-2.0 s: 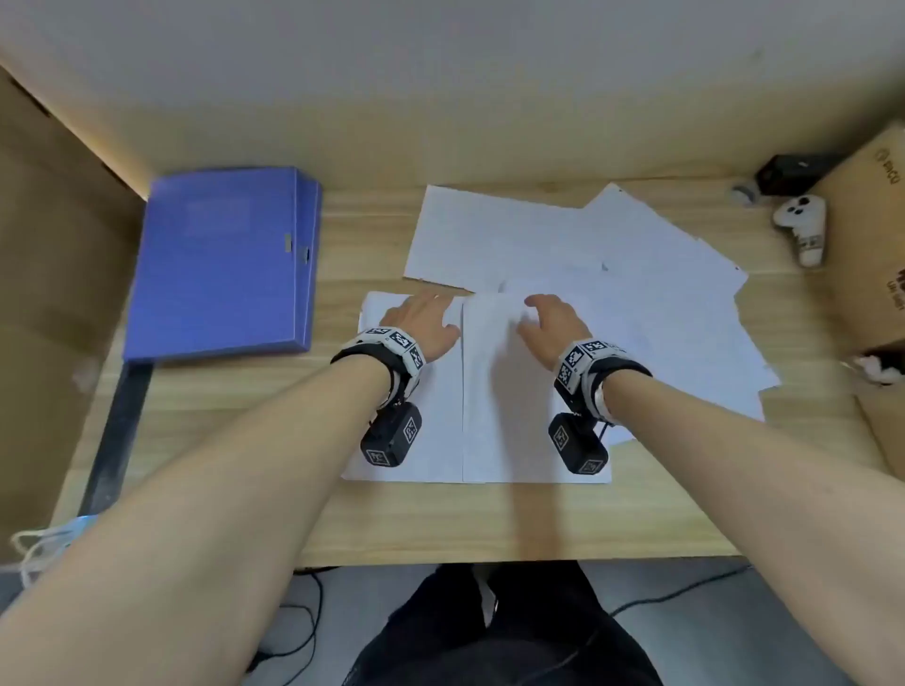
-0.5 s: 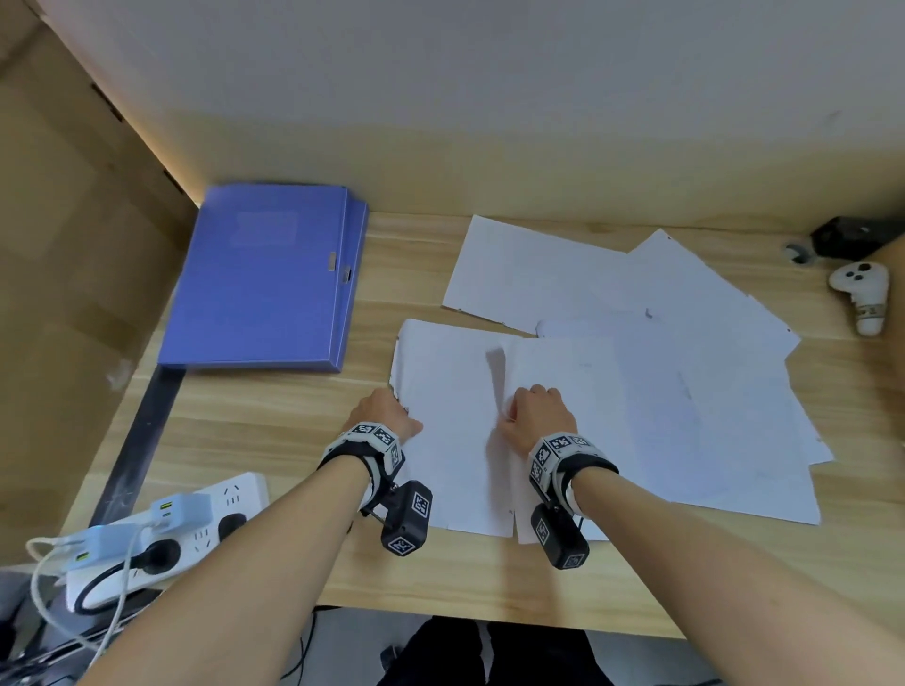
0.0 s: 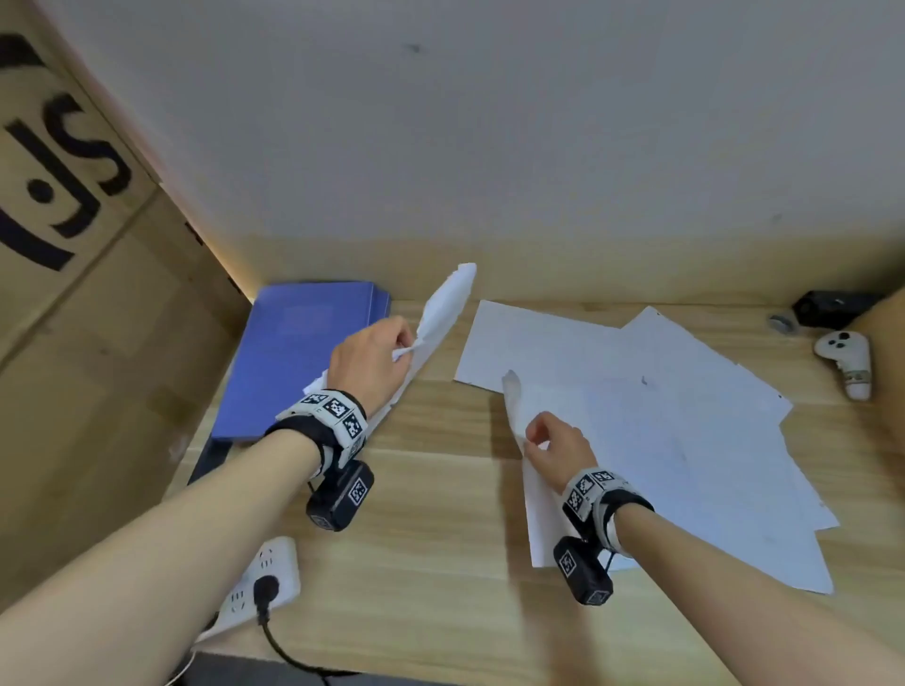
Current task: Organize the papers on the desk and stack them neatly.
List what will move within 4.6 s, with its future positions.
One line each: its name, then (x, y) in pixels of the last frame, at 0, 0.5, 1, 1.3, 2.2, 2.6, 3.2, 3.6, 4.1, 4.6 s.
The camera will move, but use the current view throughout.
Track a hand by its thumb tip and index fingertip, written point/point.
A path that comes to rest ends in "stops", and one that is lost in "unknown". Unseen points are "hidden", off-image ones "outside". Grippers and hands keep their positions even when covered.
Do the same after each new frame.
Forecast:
white sheet with small table: (417, 339) (427, 453) (433, 463) stops
white sheet with ruled form: (573, 467) (534, 445) (556, 478) (539, 507) (516, 543) stops
white sheet with grey map: (544, 347) (544, 347) (544, 347) (544, 347) (557, 356) (558, 361) (587, 323) (569, 386) (525, 362) (543, 356)
torn-edged sheets with faint text: (672, 446) (672, 446) (672, 446) (673, 440) (678, 442) (670, 449) (699, 451) (738, 405) (593, 389) (597, 390)
white sheet with ruled form: hidden hidden hidden hidden hidden hidden hidden hidden (563, 402) (594, 463)
left hand: (405, 350)/(406, 348) (474, 481)/(473, 460) (511, 478)/(533, 447) (512, 476)/(517, 474) (563, 353)/(564, 322) (563, 353)/(554, 324) (584, 360)/(592, 359) (580, 442)/(572, 434) (508, 421)/(510, 418) (548, 409)/(561, 404)
right hand: (530, 444)/(530, 441) (595, 406)/(604, 375) (634, 457)/(630, 454) (667, 465)/(685, 453) (737, 443)/(787, 413) (740, 446)/(779, 427) (762, 443)/(780, 435) (792, 382)/(804, 359) (584, 447)/(580, 431) (634, 410)/(633, 428)

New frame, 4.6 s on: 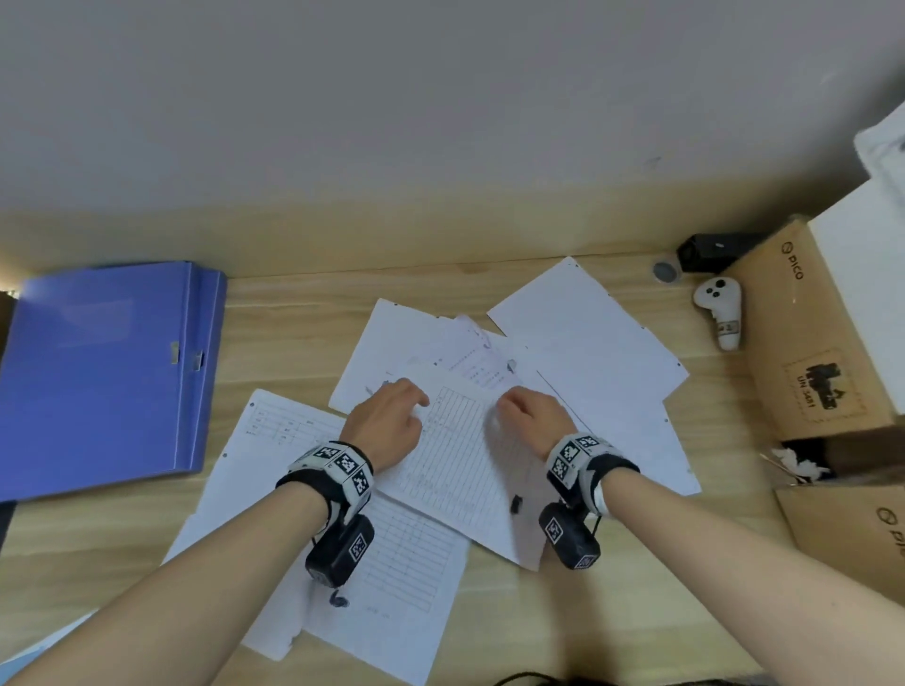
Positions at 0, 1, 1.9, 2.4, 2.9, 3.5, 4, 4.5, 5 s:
white sheet with ruled form: (464, 464) (498, 460) (501, 460) (503, 510) stops
white sheet with printed paragraphs: (587, 339) (611, 371) (591, 332) (500, 387) (489, 389) (501, 394) (521, 328) stops
white sheet with bold headings: (643, 446) (643, 446) (643, 446) (643, 446) (594, 405) (617, 323) (488, 384) (476, 408) (505, 407)
left hand: (409, 413)/(426, 401) (479, 427)/(489, 365) (466, 393)/(465, 350) (424, 393)/(395, 359) (461, 427)/(442, 371) (461, 442)/(461, 380) (402, 425)/(409, 410) (427, 442)/(420, 417) (444, 440)/(421, 420)
right hand: (504, 401)/(506, 417) (642, 424)/(664, 419) (617, 373)/(616, 366) (473, 456)/(473, 443) (608, 427)/(630, 426) (597, 349)/(619, 360) (443, 424)/(464, 432) (523, 392)/(551, 375) (590, 394)/(588, 382)

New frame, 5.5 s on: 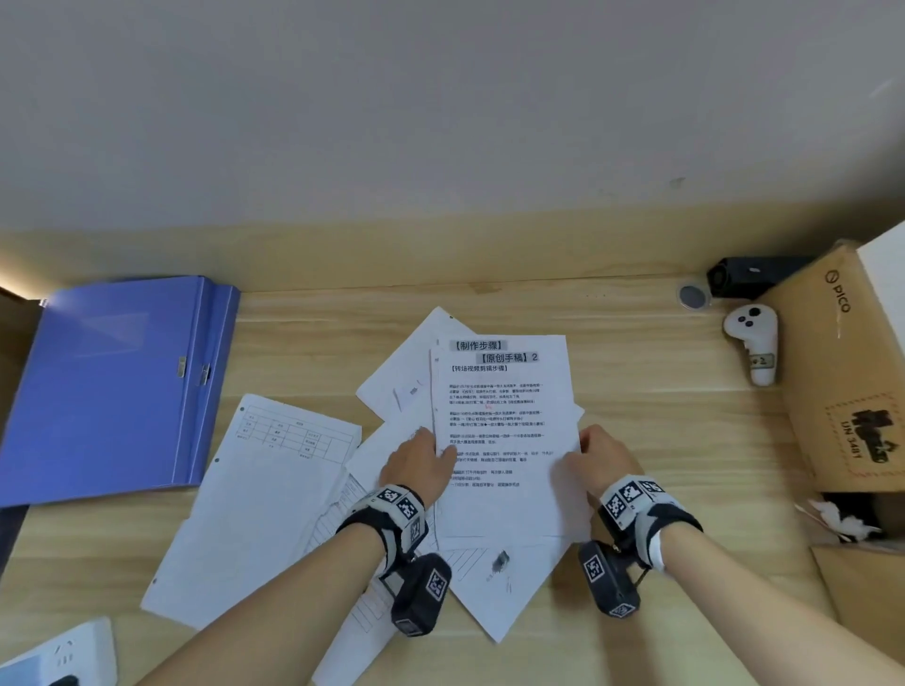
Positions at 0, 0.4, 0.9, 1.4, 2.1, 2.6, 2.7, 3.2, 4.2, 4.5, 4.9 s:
white sheet with small table: (257, 509) (257, 509) (257, 509) (245, 511) (250, 506) (247, 503) (245, 505) (248, 504) (334, 515) (367, 531) (343, 531)
white sheet with ruled form: (361, 573) (361, 573) (378, 574) (346, 588) (346, 588) (346, 588) (346, 588) (346, 588) (381, 614) (405, 596) (378, 593)
white sheet with bold headings: (506, 436) (512, 433) (464, 504) (448, 518) (468, 493) (453, 516) (445, 524) (446, 523) (510, 442) (534, 405) (472, 451)
left hand: (452, 443)/(433, 456) (474, 449)/(477, 430) (383, 526)/(378, 544) (305, 562)/(290, 537) (306, 534)/(301, 525) (297, 513)/(298, 508) (297, 513)/(297, 510) (290, 513)/(287, 522) (381, 561)/(378, 545) (349, 500)/(322, 468) (314, 514)/(303, 508)
right hand: (573, 456)/(578, 455) (556, 422)/(573, 420) (512, 434)/(514, 433) (487, 472)/(514, 468) (505, 454)/(522, 451) (493, 476)/(505, 453) (490, 486)/(504, 450) (484, 475)/(500, 459) (572, 413)/(582, 415) (579, 400)/(610, 377) (517, 449)/(530, 433)

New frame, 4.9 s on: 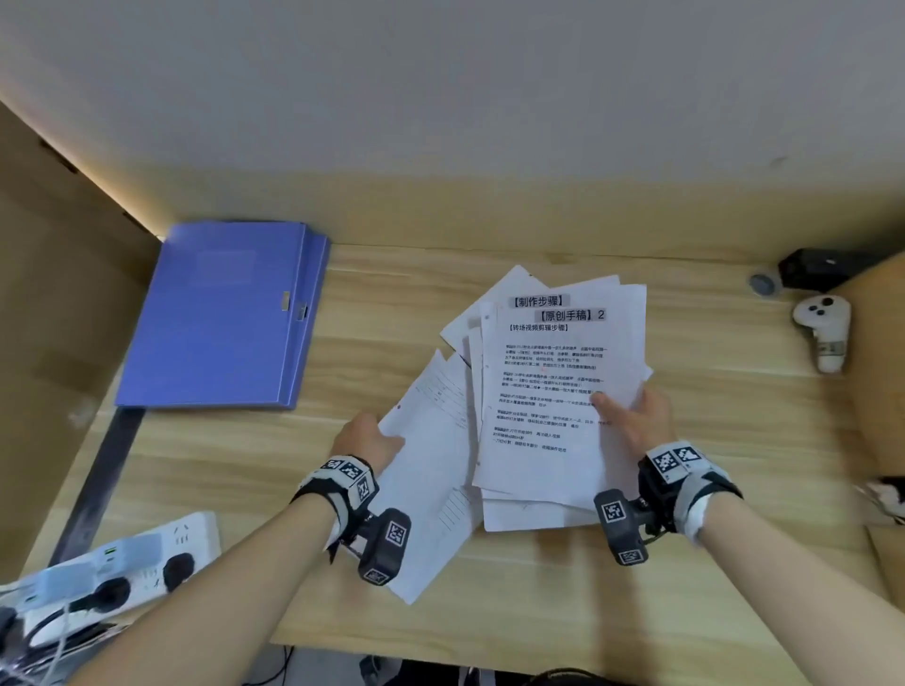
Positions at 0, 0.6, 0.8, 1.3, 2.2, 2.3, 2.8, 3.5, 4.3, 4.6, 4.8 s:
white sheet with small table: (424, 460) (318, 417) (317, 417) hidden hidden hidden hidden hidden hidden hidden hidden
white sheet with grey map: (488, 304) (488, 304) (488, 304) (488, 304) (488, 304) (488, 304) (488, 304) (488, 304) (554, 317) (588, 337) (594, 336)
torn-edged sheets with faint text: (575, 349) (575, 349) (575, 349) (575, 349) (575, 349) (575, 349) (575, 349) (546, 391) (595, 400) (682, 400) (680, 399)
white sheet with bold headings: (559, 393) (443, 388) (411, 430) (385, 406) (376, 382) (380, 384) (391, 404) (400, 429) (401, 447) stops
left hand: (400, 442)/(388, 438) (318, 430)/(307, 424) (332, 426)/(343, 428) (337, 425)/(338, 405) (334, 387)/(328, 358) (340, 389)/(333, 359) (356, 415)/(352, 389) (358, 425)/(356, 412) (514, 326)/(533, 312) (546, 339)/(582, 305) (555, 340)/(574, 305)
right hand: (596, 399)/(606, 389) (475, 390)/(478, 379) (445, 412)/(449, 402) (409, 399)/(421, 372) (412, 383)/(415, 348) (417, 382)/(422, 349) (412, 412)/(426, 381) (496, 388)/(492, 373) (648, 388)/(657, 395) (736, 417)/(732, 422) (735, 418)/(730, 421)

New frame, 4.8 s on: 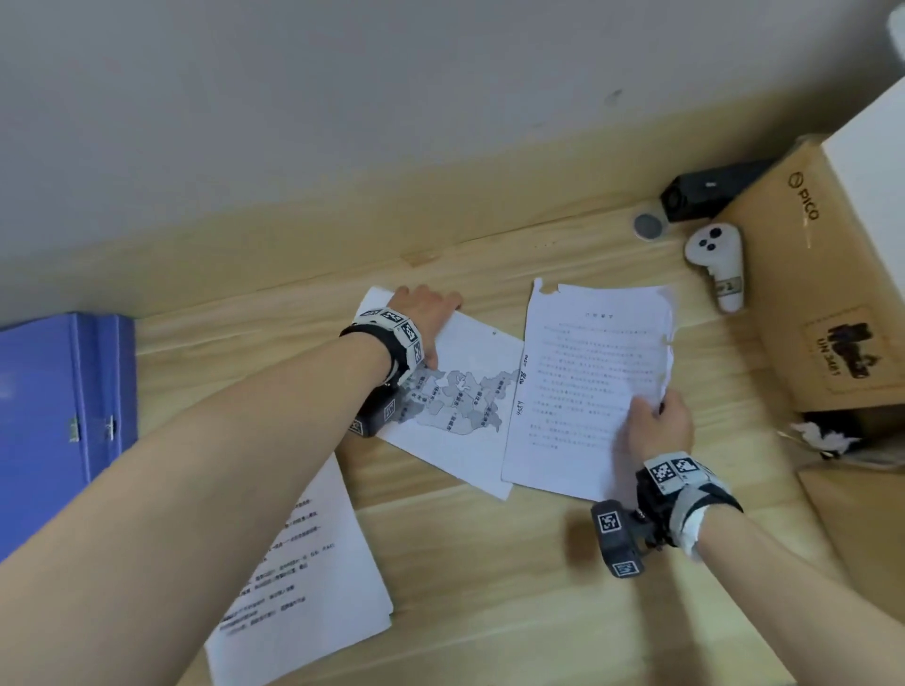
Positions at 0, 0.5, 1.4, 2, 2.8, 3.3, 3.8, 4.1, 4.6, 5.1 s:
white sheet with grey map: (445, 393) (417, 382) (167, 609) (260, 577) hidden hidden hidden hidden hidden hidden
torn-edged sheets with faint text: (587, 392) (506, 389) (285, 522) (366, 501) hidden hidden hidden hidden hidden hidden
white sheet with bold headings: (297, 566) (297, 566) (297, 566) (253, 541) (386, 489) (382, 486) (310, 378) (343, 471) (373, 497) (450, 489)
left hand: (436, 365)/(449, 313) (403, 387)/(417, 387) (240, 527)/(236, 511) (203, 571)/(193, 566) (323, 515)/(323, 504) (324, 489)/(303, 470) (236, 435)/(230, 393) (279, 514)/(278, 466) (311, 532)/(298, 493) (394, 490)/(393, 474)
right hand: (645, 403)/(642, 406) (560, 386)/(558, 386) (400, 451)/(404, 458) (446, 473)/(452, 477) (456, 445)/(459, 480) (447, 482)/(441, 468) (417, 395)/(406, 379) (384, 481)/(387, 439) (407, 506)/(434, 443) (481, 464)/(488, 444)

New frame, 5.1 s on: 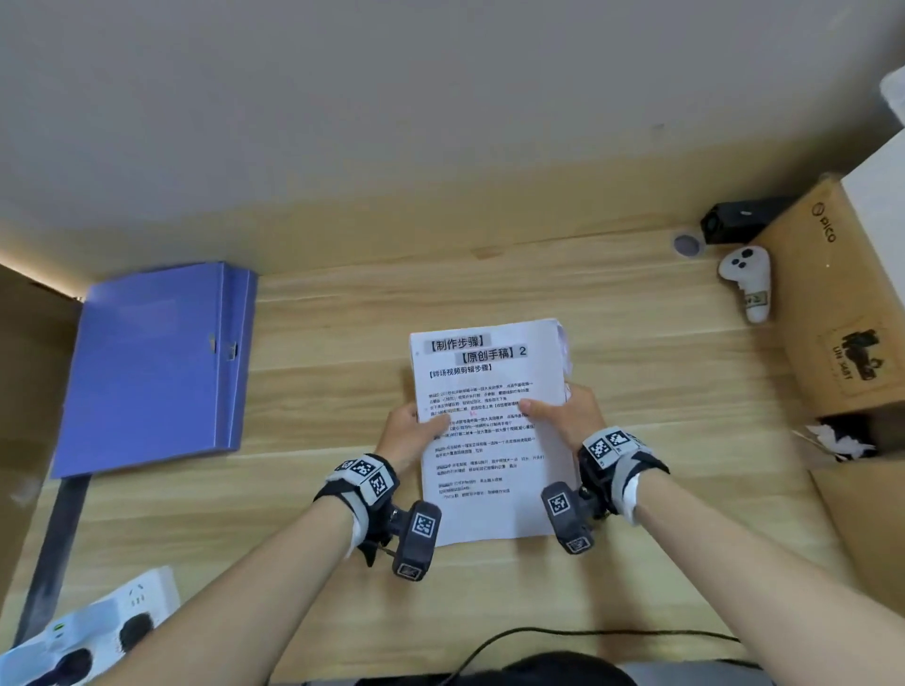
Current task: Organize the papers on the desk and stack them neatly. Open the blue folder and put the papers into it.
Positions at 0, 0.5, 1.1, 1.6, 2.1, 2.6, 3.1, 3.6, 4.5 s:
blue box folder: (144, 368) (144, 368) (144, 368) (142, 369) (157, 370) (268, 362) (332, 396) (330, 394) (325, 389)
left hand: (448, 419)/(447, 410) (431, 438)/(429, 417) (278, 359)/(275, 337) (118, 358)/(108, 341) (83, 372)/(75, 369) (186, 366)/(202, 363) (280, 407)/(259, 384) (349, 425)/(335, 405) (350, 392)/(346, 398)
right hand: (521, 407)/(528, 395) (550, 413)/(555, 393) (419, 352)/(425, 328) (249, 358)/(251, 347) (212, 384)/(220, 383) (325, 395)/(322, 360) (389, 428)/(381, 407) (418, 434)/(397, 411) (399, 398)/(373, 387)

